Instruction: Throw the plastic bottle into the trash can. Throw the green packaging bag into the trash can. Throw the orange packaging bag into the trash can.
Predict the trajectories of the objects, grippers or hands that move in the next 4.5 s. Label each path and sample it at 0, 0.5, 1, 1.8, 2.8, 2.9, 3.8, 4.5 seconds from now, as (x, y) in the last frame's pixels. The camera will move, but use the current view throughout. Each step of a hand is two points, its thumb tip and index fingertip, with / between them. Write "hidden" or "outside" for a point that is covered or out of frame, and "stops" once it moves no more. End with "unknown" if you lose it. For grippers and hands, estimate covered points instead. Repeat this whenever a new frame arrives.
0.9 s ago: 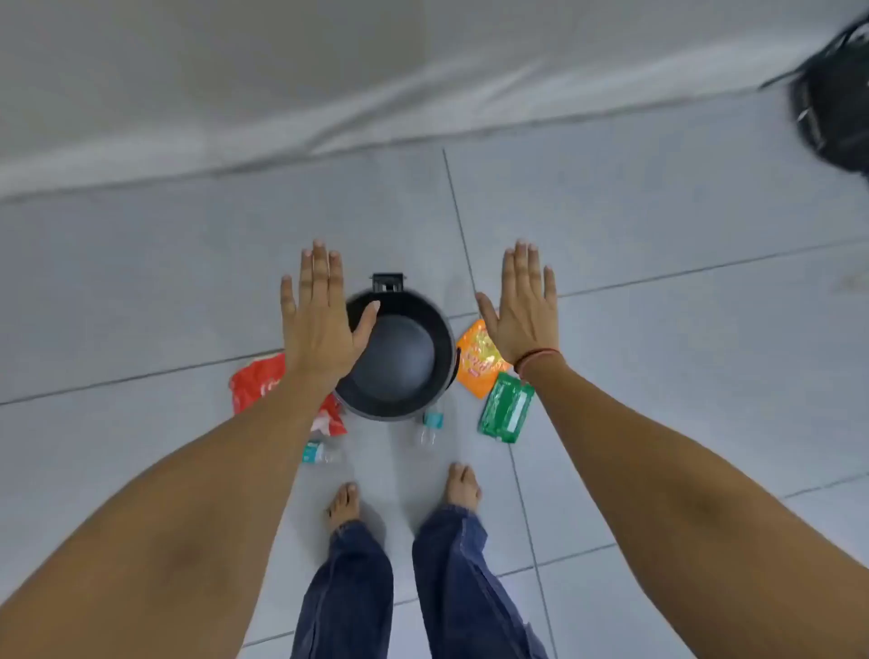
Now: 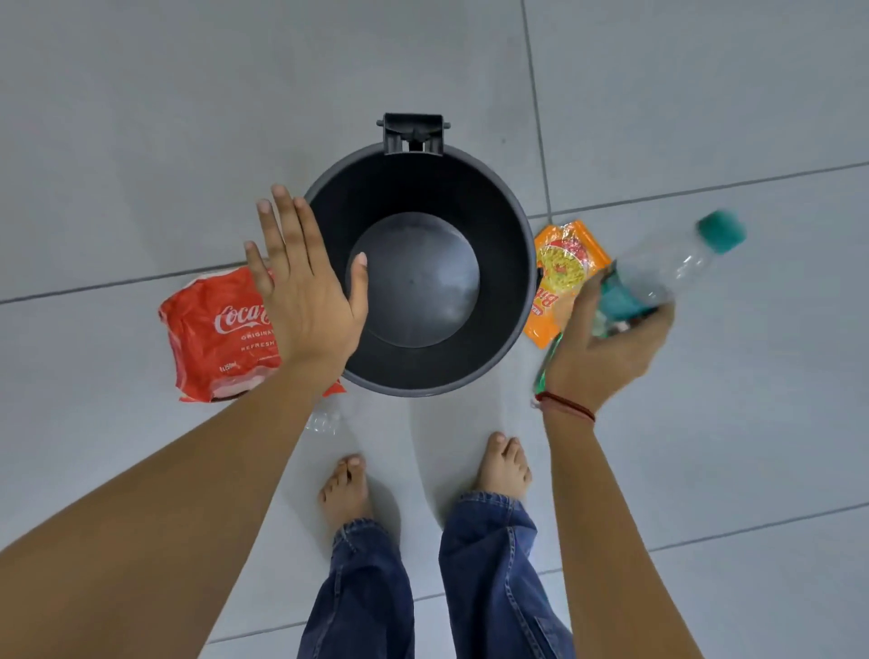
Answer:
clear plastic bottle with teal cap: (649, 277) (391, 280) (400, 308) (400, 308) (400, 308) (400, 308) hidden hidden
green packaging bag: (546, 374) (546, 374) (574, 353) (414, 222) (417, 268) (417, 268) hidden hidden
orange snack bag: (562, 276) (562, 276) (562, 276) (562, 276) (566, 271) (566, 270) (395, 284) (381, 295)
left hand: (356, 250)/(292, 202) (355, 249)/(294, 201) (357, 250)/(294, 200) (347, 249)/(292, 201) (352, 249)/(293, 200) (354, 249)/(296, 201) (342, 246)/(295, 196) (260, 390)/(205, 422)
right hand: (601, 274)/(646, 283) (384, 278)/(419, 245) (526, 357)/(583, 365) (431, 287)/(427, 283) unknown

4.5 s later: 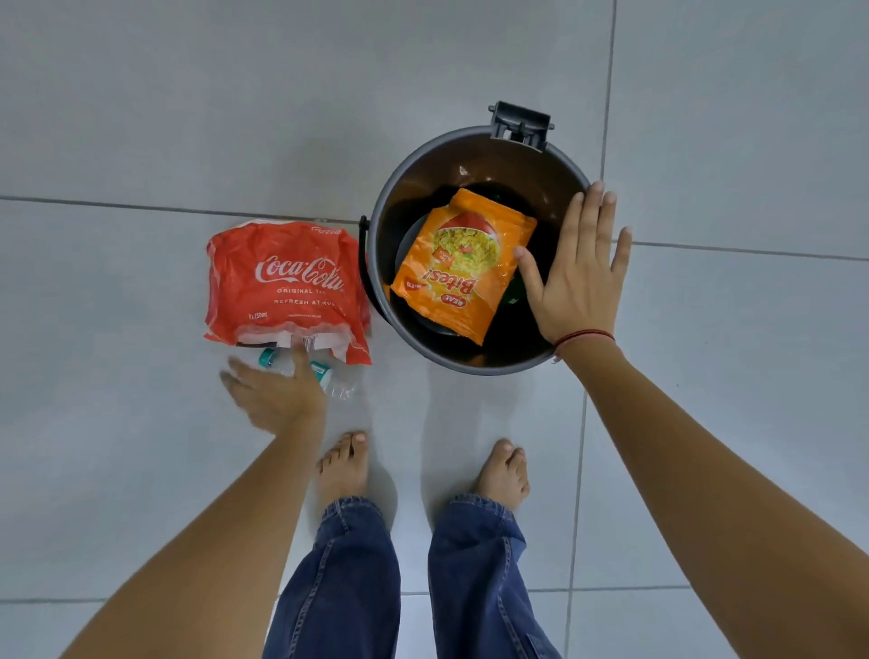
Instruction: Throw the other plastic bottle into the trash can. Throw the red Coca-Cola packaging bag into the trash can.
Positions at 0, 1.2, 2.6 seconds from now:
red Coca-Cola packaging bag: (289, 289) (289, 289) (428, 238)
left hand: (295, 341)/(231, 362) (332, 333)/(306, 326) (392, 304)/(382, 266)
right hand: (520, 243)/(582, 194) (534, 238)/(584, 192) (557, 236)/(585, 196)

